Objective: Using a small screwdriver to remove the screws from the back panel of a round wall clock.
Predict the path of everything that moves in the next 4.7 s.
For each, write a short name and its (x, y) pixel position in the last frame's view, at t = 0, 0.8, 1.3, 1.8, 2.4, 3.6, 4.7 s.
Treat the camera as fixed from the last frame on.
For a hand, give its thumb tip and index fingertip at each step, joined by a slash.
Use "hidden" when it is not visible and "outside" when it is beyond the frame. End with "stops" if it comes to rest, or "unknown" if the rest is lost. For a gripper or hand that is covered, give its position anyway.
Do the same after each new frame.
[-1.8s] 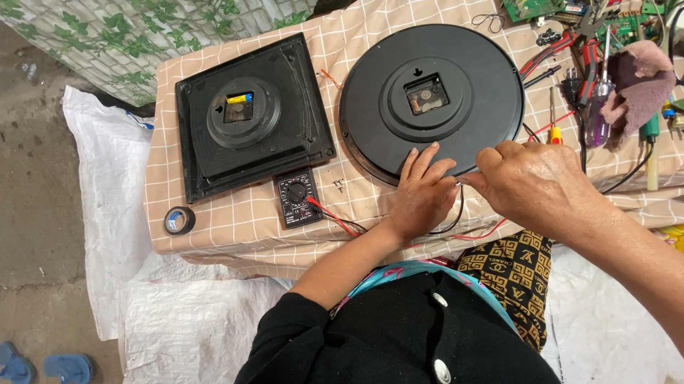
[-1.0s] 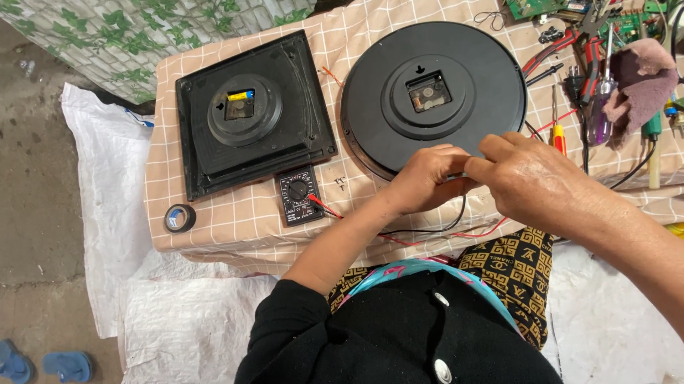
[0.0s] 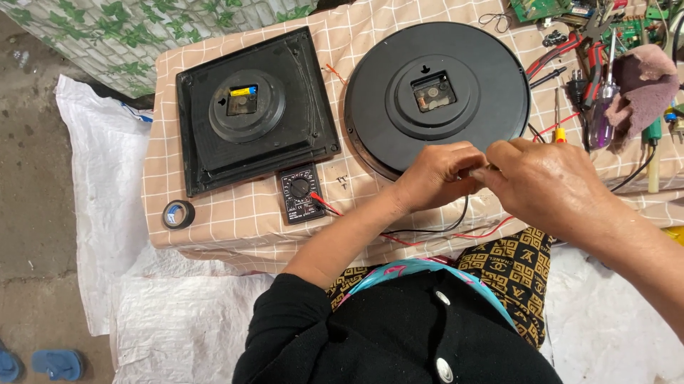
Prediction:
right hand: (484, 173)/(505, 166) (479, 174)/(503, 166) (506, 180)/(493, 184) (499, 175)/(504, 175) (483, 172)/(507, 172) (504, 179)/(492, 183) (507, 180)/(487, 189)

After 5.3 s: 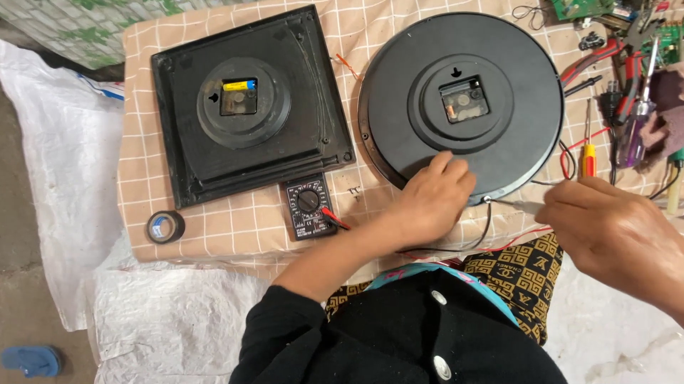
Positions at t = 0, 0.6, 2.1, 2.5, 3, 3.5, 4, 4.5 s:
small clear-handled screwdriver: (526, 206) (560, 198) (497, 180) (510, 183) (512, 182) (510, 184) (598, 169) (593, 177)
left hand: (453, 194)/(462, 191) (468, 192)/(487, 177) (509, 190)/(511, 179) (475, 197)/(485, 187) (484, 196)/(485, 187) (491, 191)/(485, 190) stops
right hand: (555, 214)/(542, 221) (593, 214)/(578, 207) (525, 186)/(518, 183) (537, 189)/(528, 190) (531, 192)/(533, 190) (523, 201)/(536, 193) (613, 180)/(613, 166) (623, 186)/(619, 169)

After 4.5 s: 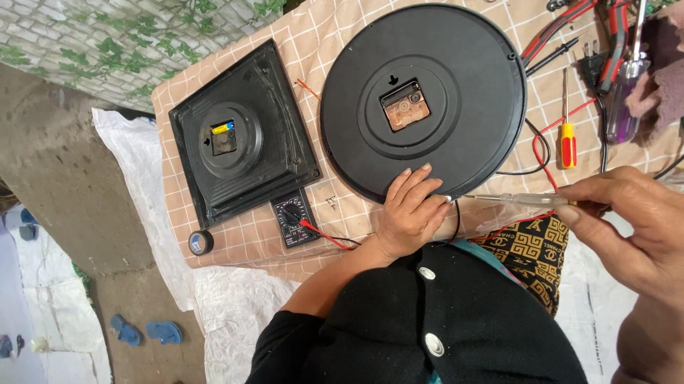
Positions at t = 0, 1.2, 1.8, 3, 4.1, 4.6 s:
small clear-handled screwdriver: (531, 199) (549, 205) (492, 203) (445, 199) (439, 197) (436, 209)
left hand: (447, 202)/(443, 198) (436, 217)/(435, 201) (416, 221)/(440, 207) (418, 209)/(440, 203) (444, 219)/(447, 188) (441, 213)/(440, 211)
right hand: (561, 211)/(561, 189) (580, 211)/(581, 191) (516, 200)/(518, 189) (457, 195)/(459, 189) (434, 203)/(481, 206) (440, 213)/(438, 193)

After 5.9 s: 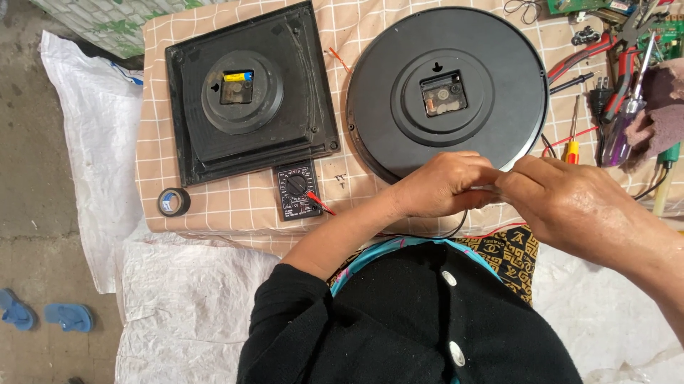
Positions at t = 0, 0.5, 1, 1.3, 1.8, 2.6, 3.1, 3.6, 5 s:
left hand: (497, 196)/(510, 189) (488, 200)/(498, 189) (486, 196)/(490, 189) (495, 197)/(488, 193) (494, 200)/(506, 191) (497, 196)/(491, 192) stops
right hand: (521, 185)/(509, 184) (485, 191)/(517, 180) (476, 200)/(517, 183) (492, 204)/(505, 183) (502, 194)/(513, 184) (496, 196)/(505, 184) (498, 189)/(509, 185) (478, 202)/(522, 185) (471, 203)/(516, 194)

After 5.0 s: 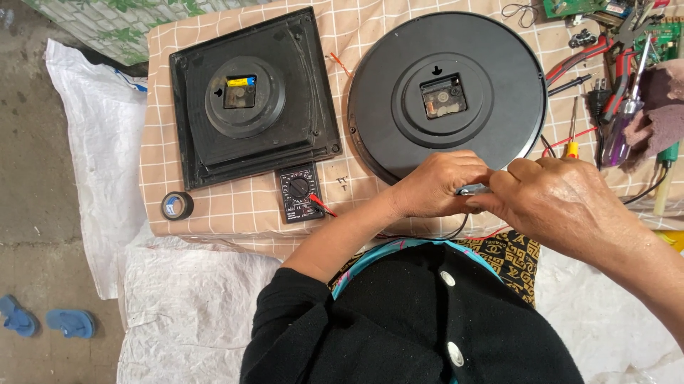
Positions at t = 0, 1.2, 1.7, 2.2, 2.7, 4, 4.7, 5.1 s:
left hand: (492, 200)/(491, 188) (484, 200)/(492, 190) (490, 200)/(497, 188) (493, 200)/(502, 189) (463, 200)/(458, 195) (452, 202)/(464, 196) stops
right hand: (471, 203)/(516, 193) (483, 199)/(507, 188) (473, 203)/(523, 195) (537, 202)/(501, 190) (539, 204)/(511, 202) (532, 201)/(513, 204) (481, 192)/(515, 200) (467, 200)/(517, 198)

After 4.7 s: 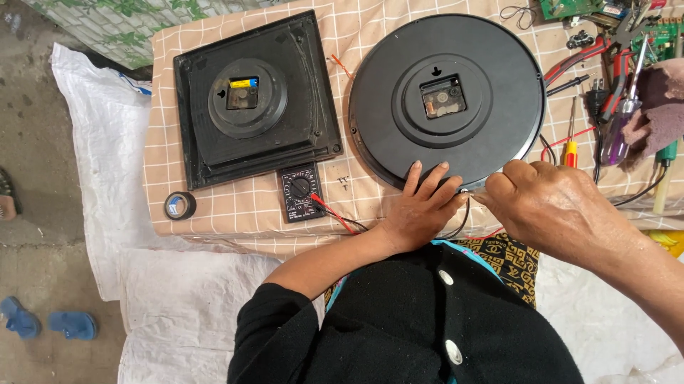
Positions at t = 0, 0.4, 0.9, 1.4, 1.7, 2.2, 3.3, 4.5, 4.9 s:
left hand: (455, 202)/(464, 195) (451, 202)/(460, 196) (486, 203)/(492, 182) (488, 204)/(493, 189) (456, 202)/(459, 190) (462, 192)/(455, 190) (486, 200)/(494, 184) (448, 200)/(461, 180) (452, 203)/(461, 183)
right hand: (481, 191)/(514, 199) (467, 199)/(517, 197) (472, 195)/(514, 191) (525, 201)/(496, 194) (529, 198)/(512, 203) (494, 199)/(521, 201) (474, 195)/(516, 189) (510, 189)/(516, 187) (485, 196)/(523, 192)

